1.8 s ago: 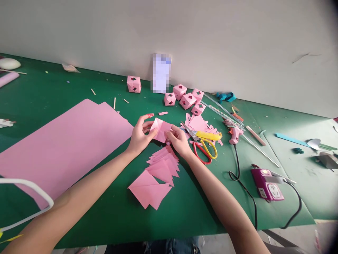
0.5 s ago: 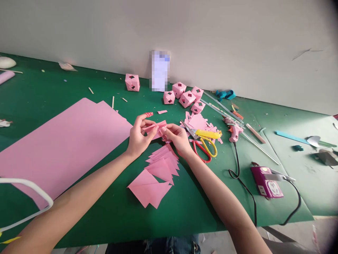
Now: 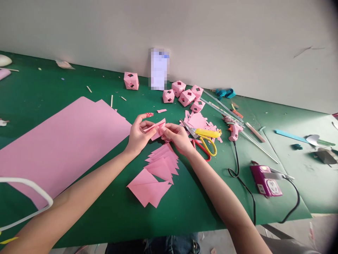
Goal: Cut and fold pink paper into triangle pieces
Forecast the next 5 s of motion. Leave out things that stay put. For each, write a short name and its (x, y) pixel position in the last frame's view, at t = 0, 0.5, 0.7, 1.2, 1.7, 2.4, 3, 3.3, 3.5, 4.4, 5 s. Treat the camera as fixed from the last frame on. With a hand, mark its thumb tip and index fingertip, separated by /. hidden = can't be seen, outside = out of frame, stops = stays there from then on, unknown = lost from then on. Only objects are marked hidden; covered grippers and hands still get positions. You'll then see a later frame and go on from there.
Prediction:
left hand: (159, 127)/(152, 117) (158, 126)/(150, 117) (158, 128)/(151, 118) (158, 127)/(150, 117) (158, 128)/(152, 118) (158, 128)/(153, 118) (157, 128)/(152, 117) (158, 129)/(153, 118) (158, 131)/(155, 119) stops
right hand: (161, 127)/(160, 130) (162, 126)/(163, 131) (162, 127)/(163, 131) (162, 126)/(163, 129) (164, 125)/(164, 129) (158, 131)/(163, 137) (155, 135)/(162, 139) (162, 127)/(162, 129) (166, 125)/(166, 126) (160, 132)/(162, 130) (163, 127)/(165, 131)

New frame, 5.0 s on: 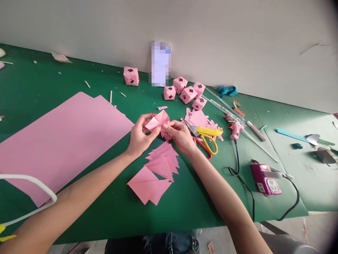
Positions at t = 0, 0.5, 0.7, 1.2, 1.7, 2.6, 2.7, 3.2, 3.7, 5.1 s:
right hand: (164, 124)/(166, 129) (164, 125)/(165, 126) (165, 124)/(168, 127) (163, 125)/(166, 133) (161, 129)/(163, 135) (166, 123)/(168, 127) (168, 121)/(170, 121) (167, 124)/(168, 121) (164, 128)/(165, 125) (164, 127)/(169, 131)

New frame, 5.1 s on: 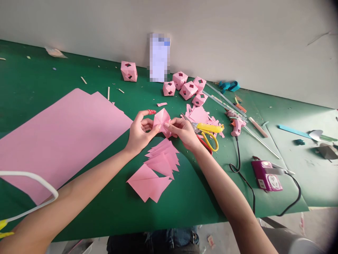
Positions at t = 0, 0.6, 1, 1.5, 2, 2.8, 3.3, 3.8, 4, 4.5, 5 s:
small creased pink paper square: (162, 121) (161, 122) (161, 123) (160, 121) (156, 117) (162, 125) (157, 123) (161, 126) stops
left hand: (163, 126)/(154, 114) (163, 127)/(155, 115) (163, 128)/(155, 115) (161, 125)/(154, 115) (157, 121)/(148, 111) (161, 125)/(152, 111) (159, 124)/(151, 112) (163, 127)/(156, 113) stops
right hand: (164, 124)/(169, 128) (164, 124)/(167, 126) (166, 121)/(167, 125) (159, 127)/(166, 133) (163, 124)/(162, 133) (169, 119)/(171, 123) (166, 122)/(165, 125) (164, 126)/(166, 129) (163, 126)/(167, 129) (163, 124)/(168, 129) (165, 122)/(166, 124)

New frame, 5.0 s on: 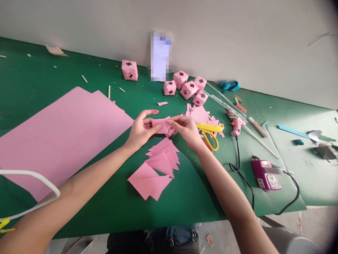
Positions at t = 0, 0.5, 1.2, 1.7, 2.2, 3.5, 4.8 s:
right hand: (166, 121)/(167, 123) (172, 117)/(169, 124) (164, 125)/(166, 131) (163, 124)/(169, 133) (161, 129)/(166, 136) (164, 123)/(170, 130) (168, 120)/(167, 125)

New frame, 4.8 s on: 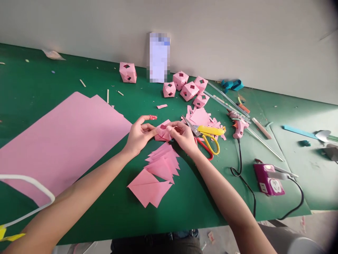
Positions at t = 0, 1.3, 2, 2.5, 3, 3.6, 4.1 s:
small creased pink paper square: (163, 130) (164, 123) (167, 108) (164, 102) (163, 103) (165, 112) (161, 116)
left hand: (163, 129)/(155, 119) (163, 124)/(156, 117) (162, 105)/(157, 88) (159, 95)/(150, 84) (160, 91)/(151, 84) (163, 112)/(165, 96) (162, 102)/(154, 91)
right hand: (166, 125)/(167, 129) (169, 125)/(169, 124) (174, 106)/(171, 100) (172, 110)/(164, 107) (161, 103)/(167, 100) (165, 102)/(168, 107) (161, 105)/(165, 107)

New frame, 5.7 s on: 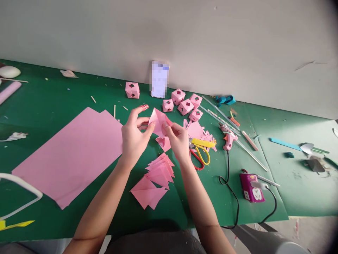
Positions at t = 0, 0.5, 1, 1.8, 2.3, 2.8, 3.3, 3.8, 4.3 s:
small creased pink paper square: (159, 122) (160, 123) (160, 127) (160, 128) (161, 130) (161, 130) (163, 122) (163, 124) (162, 125)
left hand: (154, 124)/(148, 108) (157, 123)/(152, 109) (160, 128)/(153, 112) (159, 129)/(153, 111) (158, 128)/(151, 111) (157, 125)/(145, 107) (162, 126)/(148, 106) (159, 123)/(154, 110) (157, 124)/(160, 112)
right hand: (164, 122)/(164, 132) (165, 123)/(165, 128) (167, 124)/(167, 118) (160, 130)/(158, 127) (159, 131)/(158, 130) (161, 132)/(163, 120) (167, 123)/(170, 118) (164, 124)/(167, 125) (164, 126)/(160, 123)

